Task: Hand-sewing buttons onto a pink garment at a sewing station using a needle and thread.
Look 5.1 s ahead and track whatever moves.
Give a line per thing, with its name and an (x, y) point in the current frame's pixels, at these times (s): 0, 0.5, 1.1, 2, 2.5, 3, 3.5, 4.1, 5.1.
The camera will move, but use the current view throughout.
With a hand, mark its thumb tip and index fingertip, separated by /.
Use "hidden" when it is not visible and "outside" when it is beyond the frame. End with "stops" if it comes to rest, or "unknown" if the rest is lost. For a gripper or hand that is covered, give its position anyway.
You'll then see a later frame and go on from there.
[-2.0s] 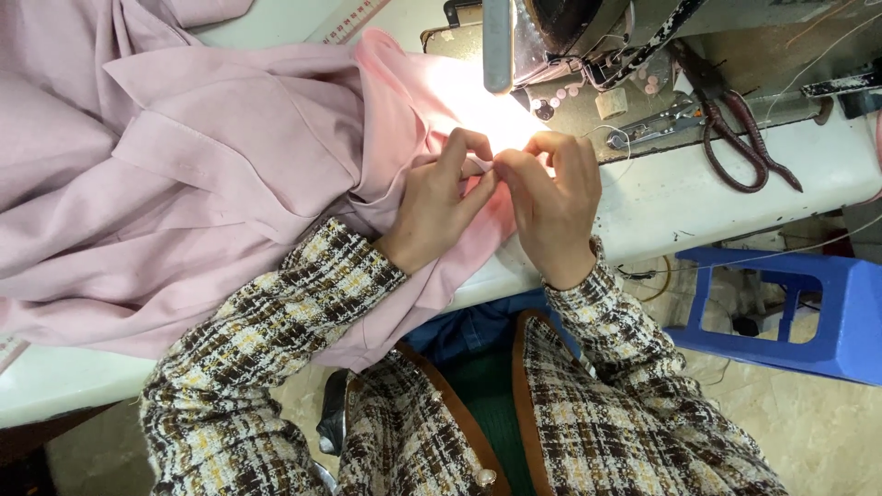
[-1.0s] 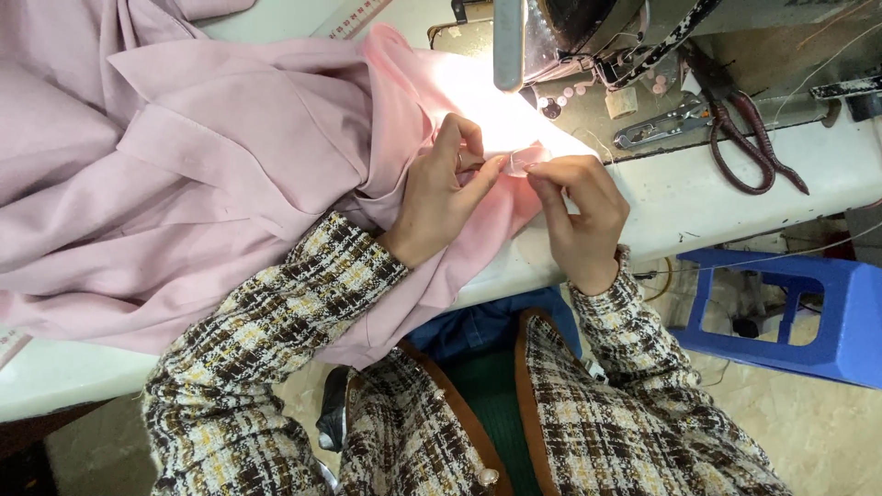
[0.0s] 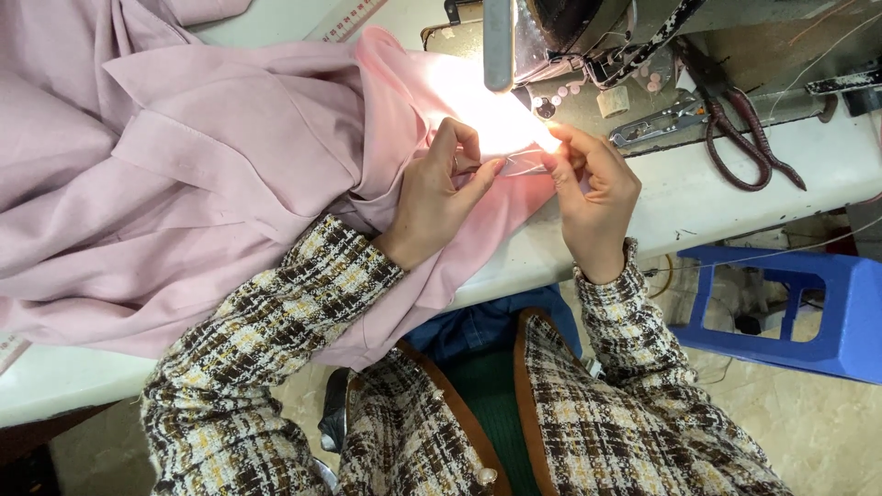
sewing needle with white thread: (537, 160) (827, 139) (584, 147) (736, 134) (544, 173) (519, 160) (522, 162) (519, 155) (577, 158)
left hand: (496, 159)/(476, 152) (495, 157)/(477, 150) (492, 159)/(476, 143) (494, 156)/(476, 146) (493, 158)/(477, 143) (494, 160)/(482, 145) (494, 161)/(482, 146) (494, 157)/(485, 134) (497, 162)/(503, 140)
right hand: (545, 150)/(553, 135) (817, 158)/(840, 117) (598, 143)/(588, 131) (765, 127)/(739, 141) (552, 170)/(550, 174) (525, 167)/(527, 161) (529, 164)/(535, 162) (531, 160)/(540, 149) (604, 153)/(605, 162)

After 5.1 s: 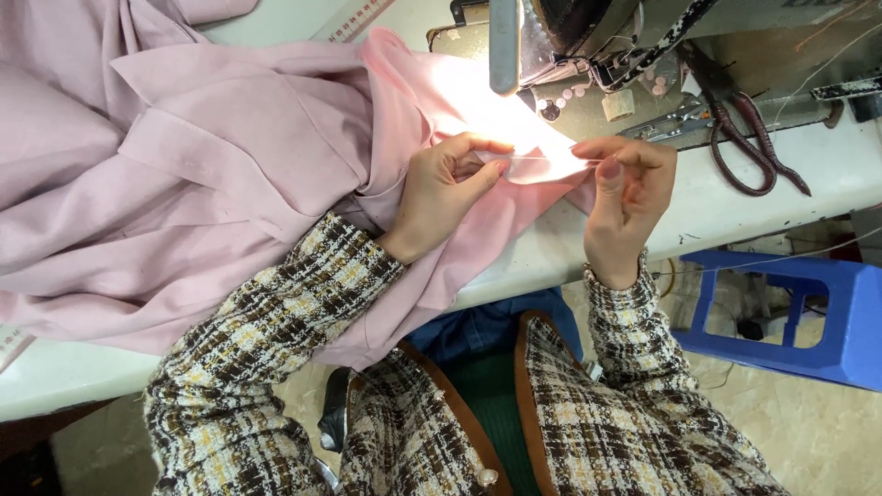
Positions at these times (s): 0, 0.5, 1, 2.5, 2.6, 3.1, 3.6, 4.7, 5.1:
metal thread snips: (666, 125) (666, 125) (666, 125) (666, 125) (666, 125) (666, 125) (664, 126) (580, 174) (564, 176)
sewing needle with white thread: (582, 161) (561, 180) (518, 165) (535, 184) (534, 182) (512, 197) (522, 189) stops
left hand: (501, 165)/(508, 142) (508, 166)/(515, 143) (508, 169)/(512, 144) (508, 168)/(514, 150) (503, 167)/(511, 151) (515, 173)/(514, 147) (522, 189)/(514, 189) stops
right hand: (609, 157)/(609, 165) (608, 158)/(608, 157) (522, 168)/(532, 165) (566, 171)/(568, 177) (568, 170)/(569, 175) (514, 219)/(517, 216) (646, 132)/(647, 115) (557, 186)/(578, 177) (546, 187)/(567, 187)

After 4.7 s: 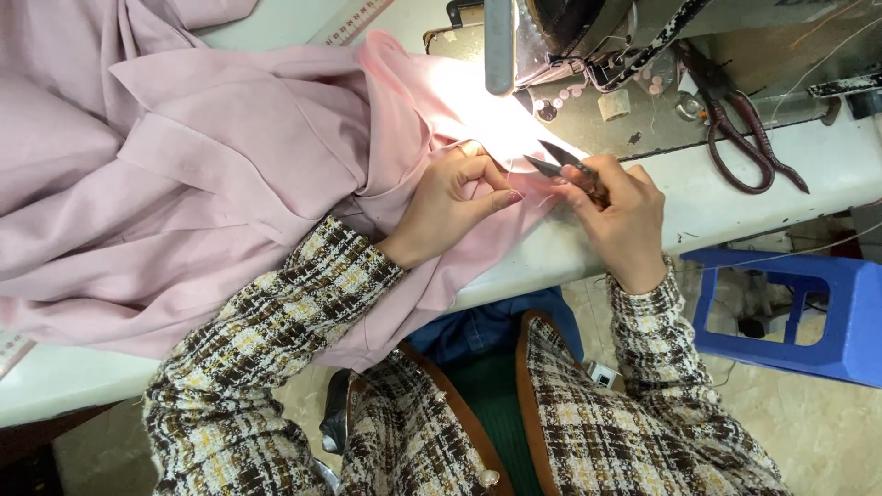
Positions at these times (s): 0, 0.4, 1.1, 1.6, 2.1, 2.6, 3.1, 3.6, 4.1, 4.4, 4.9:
metal thread snips: (576, 175) (560, 177) (559, 177) (557, 175) (645, 137) (655, 144) stops
sewing needle with white thread: (521, 194) (519, 191) (519, 194) (518, 193) (515, 161) (550, 197) (559, 185) (562, 174) (552, 177) (551, 175) (551, 170)
left hand: (519, 196)/(511, 191) (519, 194)/(509, 189) (521, 195)/(509, 192) (518, 194)/(508, 192) (515, 168)/(510, 162) (552, 196)/(556, 159) (545, 195)/(550, 180) (520, 189)/(524, 157) (562, 176)/(568, 175) (544, 178)/(548, 176) (546, 169)/(548, 166)
right hand: (554, 187)/(575, 178) (543, 188)/(564, 188) (542, 185)/(564, 189) (544, 185)/(564, 191) (651, 144)/(653, 135) (539, 199)/(551, 198) (568, 181)/(570, 183) (564, 174)/(566, 172) (550, 177)/(557, 174) (556, 174)/(560, 172) outside

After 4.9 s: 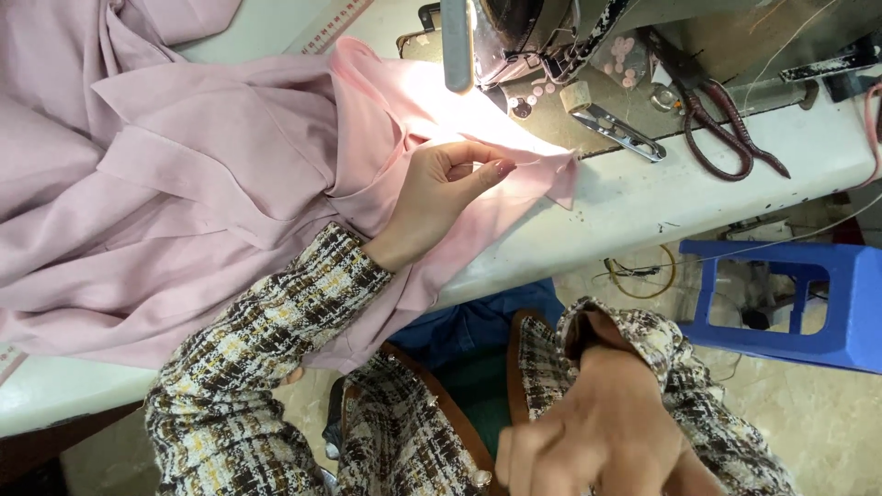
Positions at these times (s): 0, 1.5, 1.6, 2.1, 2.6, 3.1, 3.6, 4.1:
sewing needle with white thread: (520, 164) (514, 169) (523, 179) (521, 174) (521, 176) (513, 169) (473, 129) (467, 125)
left hand: (513, 163)/(517, 161) (506, 161)/(511, 158) (507, 171)/(519, 166) (506, 181)/(517, 182) (506, 181)/(516, 183) (505, 166)/(511, 172) (462, 125)/(470, 132) (458, 119)/(468, 131)
right hand: outside (524, 175)/(524, 179) (535, 177)/(525, 189) (525, 177)/(523, 165) (532, 165)/(539, 179) (518, 184)/(546, 194) (597, 152)/(635, 163) (501, 215)/(502, 180)

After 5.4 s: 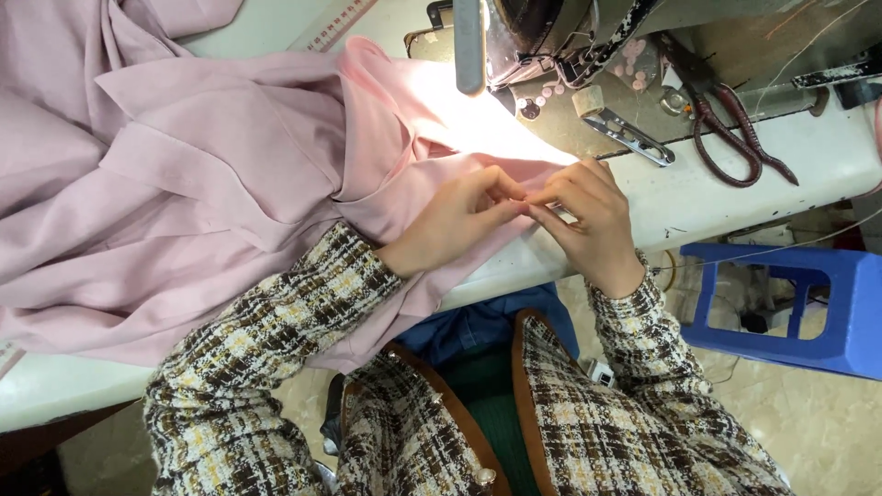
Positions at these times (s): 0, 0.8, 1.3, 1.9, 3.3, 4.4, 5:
metal thread snips: (628, 136) (624, 138) (536, 189) (528, 183) (639, 150) (635, 155) (635, 155)
sewing needle with white thread: (528, 203) (509, 167) (502, 170) (499, 168) (534, 206) (192, 98) hidden
left hand: (523, 203)/(528, 196) (510, 159)/(513, 161) (511, 159)/(514, 162) (514, 158)/(517, 161) (534, 210)/(536, 211) (188, 104)/(200, 120) (396, 199)/(384, 162)
right hand: (519, 203)/(529, 204) (621, 134)/(622, 137) (507, 196)/(528, 198) (505, 183)/(527, 203) (649, 158)/(648, 124) (735, 135)/(730, 152) (858, 226)/(870, 237)

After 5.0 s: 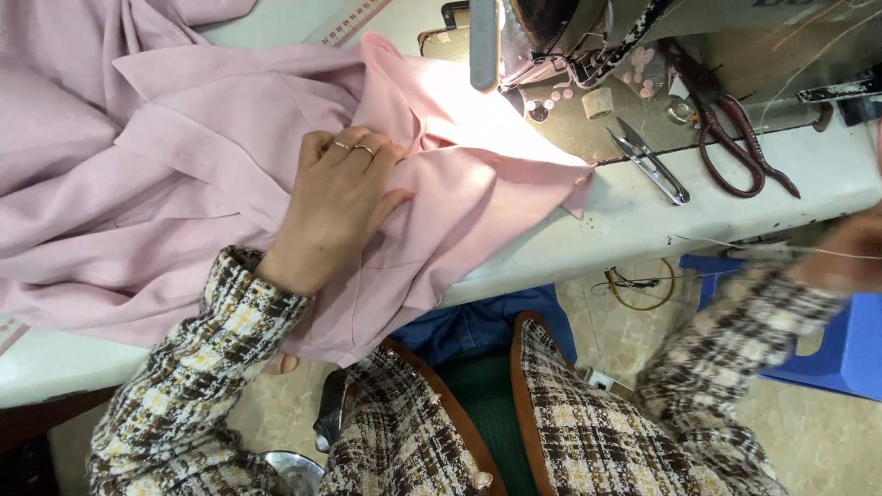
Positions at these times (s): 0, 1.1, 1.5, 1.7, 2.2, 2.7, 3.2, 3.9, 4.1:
pink garment: (255, 176) (264, 179) (271, 174) stops
small pink button: hidden hidden hidden hidden (552, 102) (484, 166) stops
left hand: (409, 193)/(400, 156) (477, 198)/(462, 221) (489, 172)/(437, 173) (481, 167)/(429, 165) (471, 169)/(423, 166) (457, 178)/(467, 175) (460, 177)/(470, 173) (465, 173)/(474, 169) (467, 173)/(475, 170)
right hand: (863, 238)/(875, 249) (618, 195)/(611, 206) (580, 165)/(602, 184) (575, 117)/(598, 134) (558, 101)/(573, 119) (490, 172)/(490, 165) (491, 160)/(490, 151) (481, 168)/(476, 158) (495, 153)/(488, 149)

